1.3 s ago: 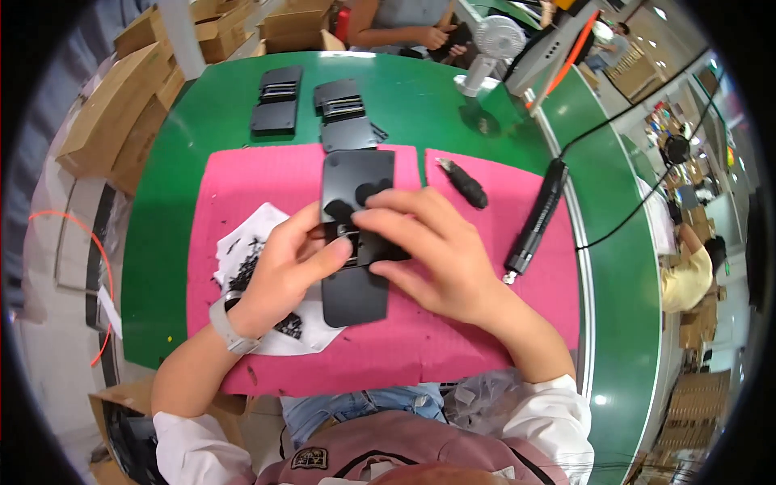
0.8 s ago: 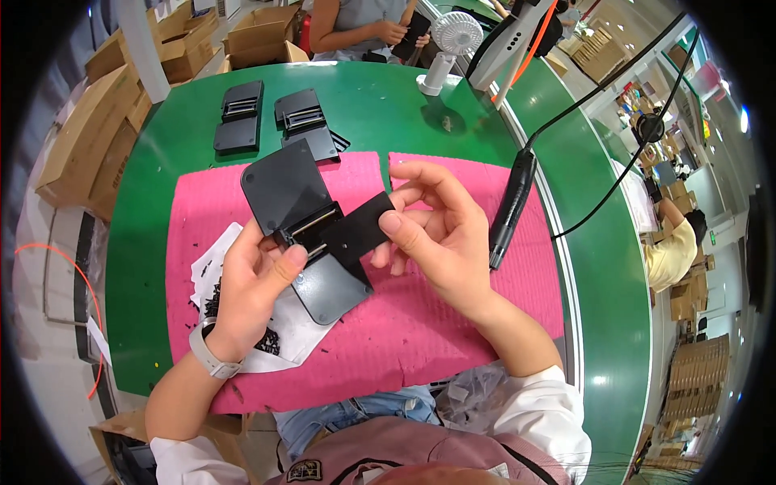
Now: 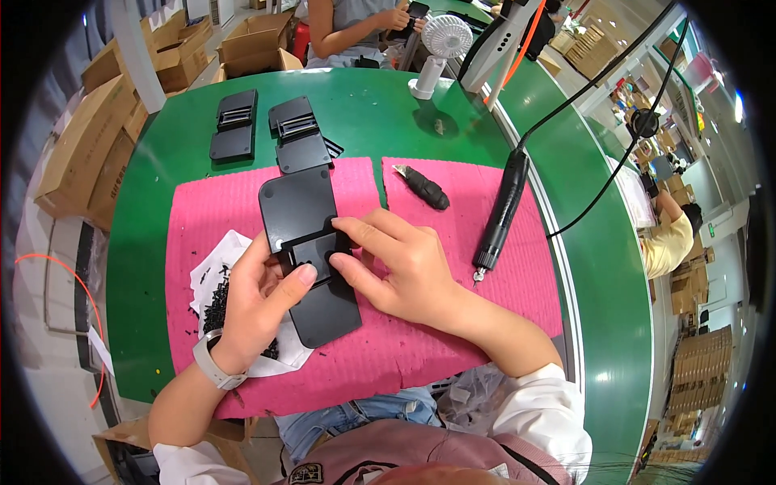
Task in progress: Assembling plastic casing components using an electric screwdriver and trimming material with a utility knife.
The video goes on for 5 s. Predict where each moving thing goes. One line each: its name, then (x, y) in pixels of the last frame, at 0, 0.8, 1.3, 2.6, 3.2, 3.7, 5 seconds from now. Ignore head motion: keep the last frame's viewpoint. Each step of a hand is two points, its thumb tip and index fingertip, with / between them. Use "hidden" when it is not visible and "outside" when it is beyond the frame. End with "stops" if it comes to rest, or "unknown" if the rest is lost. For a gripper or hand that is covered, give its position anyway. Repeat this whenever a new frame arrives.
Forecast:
black hinged plastic casing: (309, 255) (317, 259) (318, 267) (354, 290) stops
small black cover plate: (318, 257) (322, 258) (324, 274) (358, 286) (358, 286) (358, 286) (362, 281)
black electric screwdriver: (502, 212) (502, 212) (502, 212) (497, 220) (492, 190) (519, 276) (494, 219)
left hand: (309, 272)/(308, 228) (311, 257)/(316, 228) (316, 268)/(325, 239) (229, 276)/(222, 273) (251, 280)/(252, 275) (360, 323)/(366, 317) (348, 277)/(332, 259)
right hand: (347, 255)/(340, 223) (354, 244)/(335, 227) (337, 273)/(335, 228) (479, 177)/(499, 179) (497, 160)/(474, 147) (625, 298)/(571, 237) (501, 229)/(450, 196)

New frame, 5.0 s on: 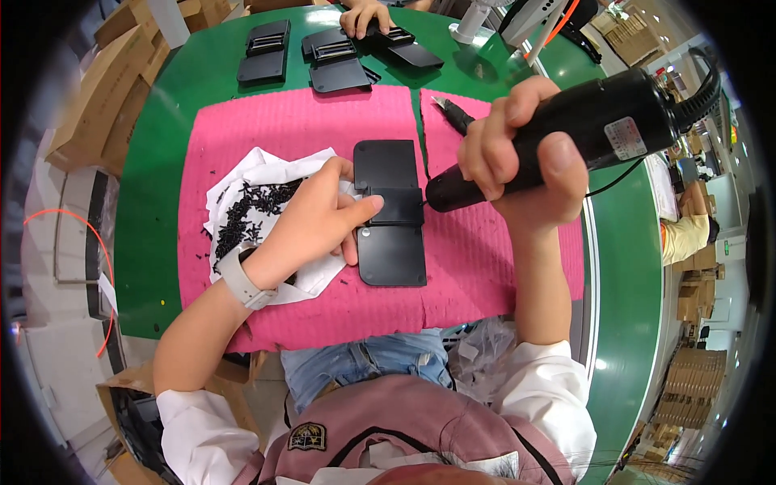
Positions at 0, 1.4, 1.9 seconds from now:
black electric screwdriver: (552, 143) (573, 212) (626, 201)
left hand: (380, 202)/(362, 184) (271, 217)/(261, 212) (251, 203)/(245, 202)
right hand: (565, 145)/(509, 110) (586, 236)/(532, 152) (598, 214)/(544, 149)

